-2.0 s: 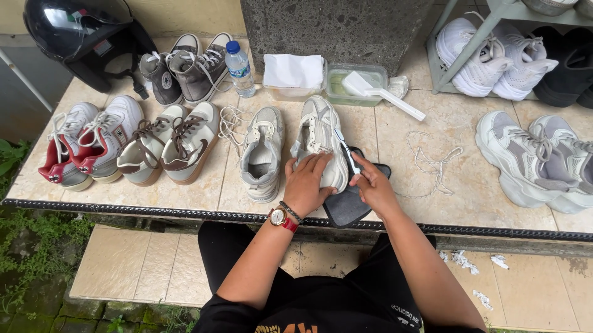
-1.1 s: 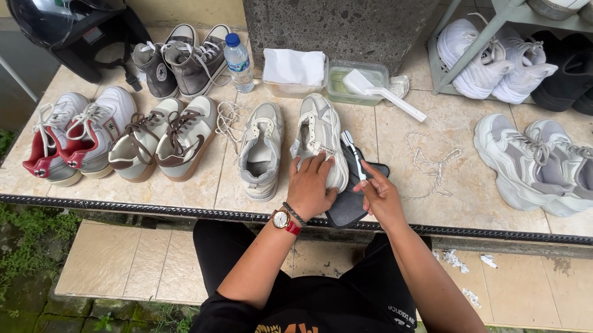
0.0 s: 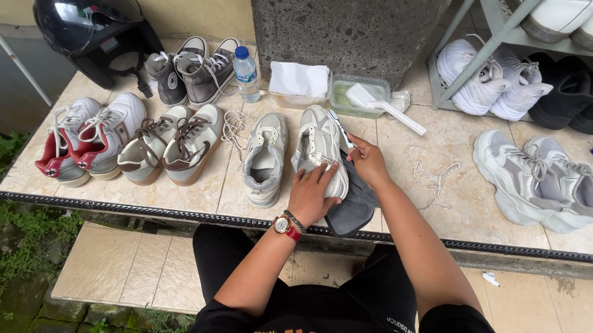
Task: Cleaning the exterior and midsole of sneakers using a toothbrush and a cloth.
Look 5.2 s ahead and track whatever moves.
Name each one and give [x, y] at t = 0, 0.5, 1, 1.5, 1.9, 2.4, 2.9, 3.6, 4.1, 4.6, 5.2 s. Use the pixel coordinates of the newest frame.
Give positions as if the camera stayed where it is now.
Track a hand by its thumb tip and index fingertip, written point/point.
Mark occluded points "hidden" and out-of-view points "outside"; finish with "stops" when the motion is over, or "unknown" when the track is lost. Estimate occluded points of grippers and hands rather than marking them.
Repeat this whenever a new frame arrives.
white and blue toothbrush: [346, 136] [351, 145] [349, 145] [338, 124] [351, 140] [343, 130] [340, 123] [344, 125] [353, 135] [350, 139] [351, 149]
right hand: [353, 149]/[349, 134] [359, 160]/[356, 143] [358, 160]/[353, 143] [347, 136]/[342, 123] [361, 157]/[356, 141] [352, 143]/[347, 129] [350, 133]/[344, 120] [354, 134]/[347, 122] [364, 147]/[357, 133] [359, 153]/[354, 137] [356, 166]/[355, 148]

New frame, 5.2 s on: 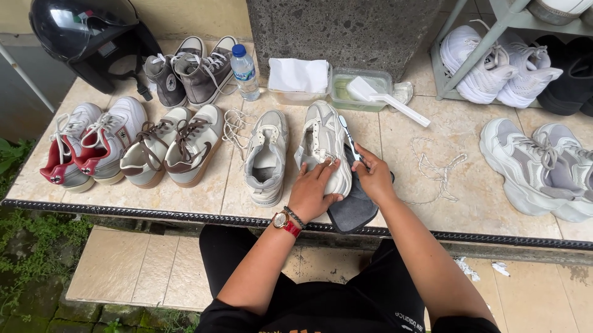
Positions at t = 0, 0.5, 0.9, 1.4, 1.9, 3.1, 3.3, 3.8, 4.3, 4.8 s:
white and blue toothbrush: [353, 145] [353, 149] [358, 157] [360, 156] [357, 162] [351, 151] [358, 176] [351, 163] [350, 169] [352, 177]
right hand: [358, 162]/[357, 144] [359, 167]/[357, 147] [365, 175]/[362, 155] [366, 172]/[363, 153] [365, 180]/[364, 159] [357, 171]/[356, 151] [367, 195]/[366, 177] [358, 179]/[356, 161] [360, 186]/[356, 167] [363, 197]/[359, 176]

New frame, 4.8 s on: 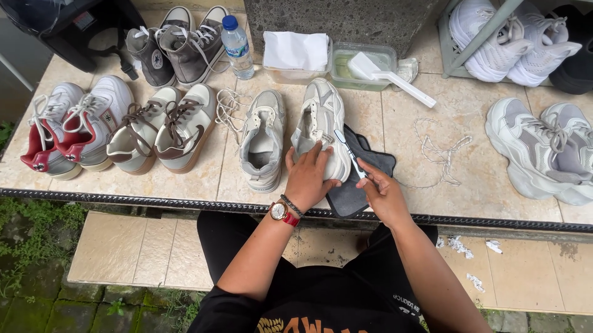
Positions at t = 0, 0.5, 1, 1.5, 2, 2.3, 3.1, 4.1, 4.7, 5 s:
white and blue toothbrush: [354, 161] [356, 172] [354, 166] [359, 164] [361, 190] [359, 183] [354, 166] [358, 167] [360, 172] [354, 149]
right hand: [365, 181]/[361, 159] [364, 193]/[362, 172] [360, 187]/[361, 166] [366, 183]/[365, 164] [370, 211]/[368, 190] [366, 204]/[366, 184] [363, 185]/[360, 166] [367, 185]/[364, 166] [367, 186]/[364, 169] [362, 166]/[361, 149]

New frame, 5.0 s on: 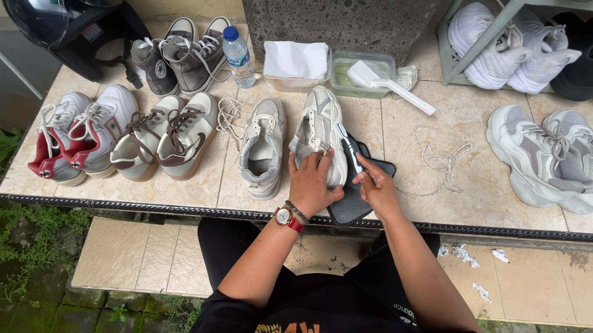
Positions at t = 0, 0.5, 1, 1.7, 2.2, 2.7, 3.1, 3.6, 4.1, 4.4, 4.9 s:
white and blue toothbrush: [353, 156] [358, 173] [356, 174] [360, 183] [351, 160] [353, 177] [356, 203] [356, 196] [354, 187] [354, 209] [353, 205]
left hand: [338, 189]/[330, 155] [339, 189]/[329, 158] [339, 189]/[328, 157] [338, 188]/[327, 157] [338, 188]/[327, 156] [338, 188]/[330, 153] [338, 190]/[331, 150] [339, 190]/[331, 147] [337, 190]/[333, 148] [338, 189]/[334, 149] [338, 182]/[330, 139]
right hand: [361, 173]/[359, 156] [365, 188]/[363, 170] [363, 190]/[360, 172] [369, 198]/[365, 181] [358, 175]/[356, 158] [360, 196]/[358, 177] [362, 225]/[362, 205] [362, 217]/[362, 197] [359, 208]/[360, 189] [357, 229]/[359, 209] [357, 226]/[358, 206]

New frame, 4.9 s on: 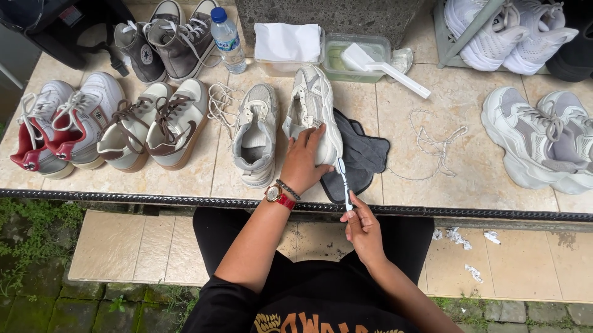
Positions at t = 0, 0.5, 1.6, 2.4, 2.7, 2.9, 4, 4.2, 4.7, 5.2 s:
white and blue toothbrush: [347, 191] [350, 179] [345, 168] [341, 187] [342, 164] [341, 190] [346, 173] [342, 193] stops
right hand: [351, 212]/[352, 192] [354, 200]/[356, 180] [351, 188]/[352, 168] [344, 209]/[348, 188] [346, 186]/[350, 165] [342, 213]/[347, 190] [347, 192]/[352, 172] [343, 212]/[347, 192] stops

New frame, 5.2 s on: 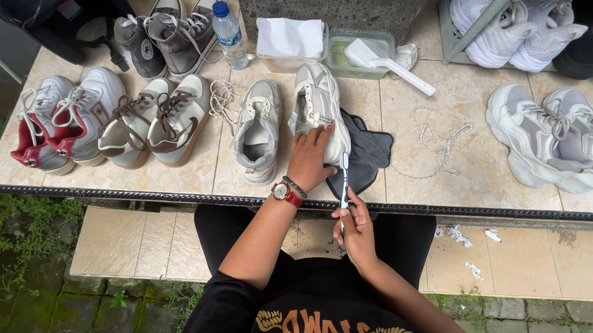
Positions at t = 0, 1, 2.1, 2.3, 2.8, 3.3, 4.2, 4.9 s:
white and blue toothbrush: [345, 190] [346, 171] [351, 168] [350, 184] [352, 163] [350, 148] [353, 155] [361, 171]
left hand: [334, 172]/[332, 126] [333, 173]/[331, 126] [332, 174]/[331, 126] [333, 174]/[331, 126] [336, 173]/[328, 128] [338, 171]/[328, 131] [323, 149]/[311, 122] [334, 148]/[317, 118]
right hand: [344, 210]/[349, 189] [348, 187]/[349, 169] [354, 185]/[356, 166] [351, 203]/[354, 184] [356, 183]/[358, 163] [357, 167]/[356, 147] [362, 176]/[359, 155] [367, 192]/[368, 170]

